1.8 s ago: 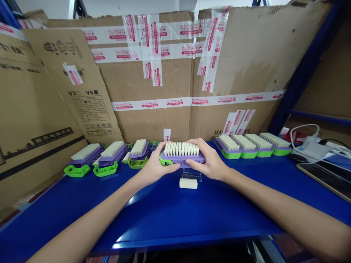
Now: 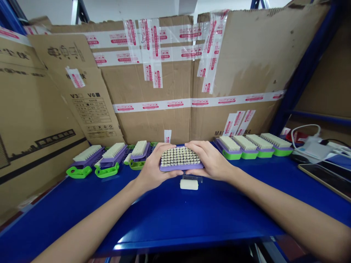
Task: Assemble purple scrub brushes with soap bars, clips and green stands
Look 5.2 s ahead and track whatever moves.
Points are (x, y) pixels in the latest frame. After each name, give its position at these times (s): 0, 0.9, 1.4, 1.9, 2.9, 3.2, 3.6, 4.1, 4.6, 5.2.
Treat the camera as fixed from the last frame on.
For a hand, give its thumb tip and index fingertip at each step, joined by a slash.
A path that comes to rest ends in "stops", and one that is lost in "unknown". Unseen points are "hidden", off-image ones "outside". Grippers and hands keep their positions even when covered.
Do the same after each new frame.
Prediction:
left hand: (182, 174)/(176, 148) (183, 173)/(178, 148) (182, 171)/(179, 148) (181, 171)/(179, 150) (182, 170)/(176, 150) (183, 168)/(173, 144) (181, 166)/(179, 148) (177, 160)/(181, 148) (174, 157)/(180, 147) (169, 155)/(177, 147)
right hand: (187, 177)/(184, 145) (187, 175)/(183, 146) (188, 172)/(182, 149) (188, 173)/(184, 150) (187, 175)/(185, 148) (188, 173)/(186, 142) (187, 174)/(185, 145) (187, 173)/(184, 146) (186, 173)/(182, 148) (184, 170)/(181, 147)

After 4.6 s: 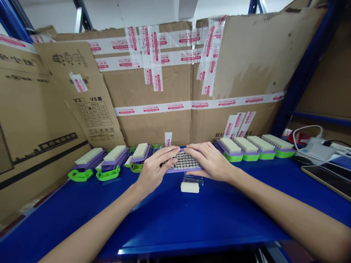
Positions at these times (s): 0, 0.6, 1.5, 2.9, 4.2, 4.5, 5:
purple scrub brush with white bristles: (182, 160) (181, 159) (177, 157) (178, 155) (176, 147) stops
left hand: (175, 159)/(180, 150) (169, 157)/(177, 149) (181, 177)/(176, 147) (177, 170)/(176, 144) (176, 157)/(170, 145) stops
right hand: (186, 175)/(182, 150) (184, 173)/(181, 150) (192, 161)/(189, 144) (195, 157)/(189, 142) (192, 156)/(186, 137) (191, 157)/(186, 137) (192, 157)/(184, 139)

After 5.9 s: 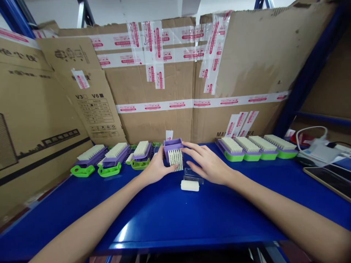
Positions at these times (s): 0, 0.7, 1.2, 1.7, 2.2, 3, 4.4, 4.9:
left hand: (178, 164)/(172, 147) (177, 163)/(173, 148) (178, 164)/(172, 149) (175, 155)/(168, 143) (165, 146)/(164, 138) (166, 148)/(166, 138) (167, 149)/(168, 138) (172, 152)/(169, 138)
right hand: (189, 162)/(179, 150) (189, 161)/(180, 149) (189, 161)/(179, 144) (189, 162)/(183, 156) (187, 171)/(187, 168) (185, 177)/(186, 174) (188, 163)/(183, 152) (189, 161)/(183, 151)

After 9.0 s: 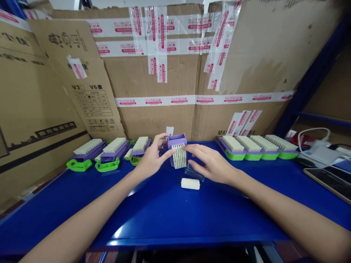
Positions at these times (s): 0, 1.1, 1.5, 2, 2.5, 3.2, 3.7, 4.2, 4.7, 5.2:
white soap-like roller with green end: (190, 184) (190, 184) (190, 184) (190, 184) (190, 183) (189, 180) (185, 179) stops
left hand: (174, 148)/(171, 135) (178, 155)/(169, 136) (181, 161)/(174, 145) (180, 159)/(174, 145) (179, 158)/(174, 145) (179, 158)/(173, 145) (180, 158)/(174, 145) (180, 159)/(173, 144) (179, 156)/(171, 142) (178, 155)/(172, 142)
right hand: (191, 162)/(183, 150) (187, 168)/(178, 152) (187, 168)/(180, 158) (183, 182)/(183, 176) (183, 192)/(185, 182) (181, 188)/(186, 179) (182, 184)/(187, 176) stops

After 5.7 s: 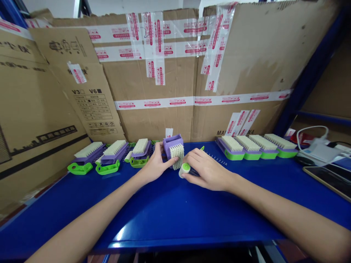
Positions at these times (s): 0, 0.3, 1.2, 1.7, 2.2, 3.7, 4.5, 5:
purple scrub brush with white bristles: (174, 151) (174, 153) (177, 155) (179, 157) (182, 161) (175, 152) (173, 149) (176, 152)
white soap-like roller with green end: (185, 170) (188, 160) (192, 147) (193, 145) (194, 145) (195, 165) stops
clear plastic cover: hidden (195, 174) (195, 174) (197, 173) (201, 175) stops
green clip with clear comb teeth: (213, 157) (213, 157) (213, 157) (213, 157) (213, 157) (213, 157) (204, 152) (202, 145)
left hand: (177, 157)/(169, 145) (177, 157)/(170, 144) (178, 161)/(174, 148) (181, 163)/(176, 149) (183, 168)/(182, 150) (177, 156)/(171, 142) (176, 153)/(169, 140) (175, 155)/(171, 143)
right hand: (182, 175)/(185, 170) (186, 165)/(186, 160) (192, 152)/(189, 143) (195, 149)/(191, 140) (196, 149)/(191, 140) (193, 165)/(192, 165) (205, 157)/(207, 151) (206, 150)/(206, 148)

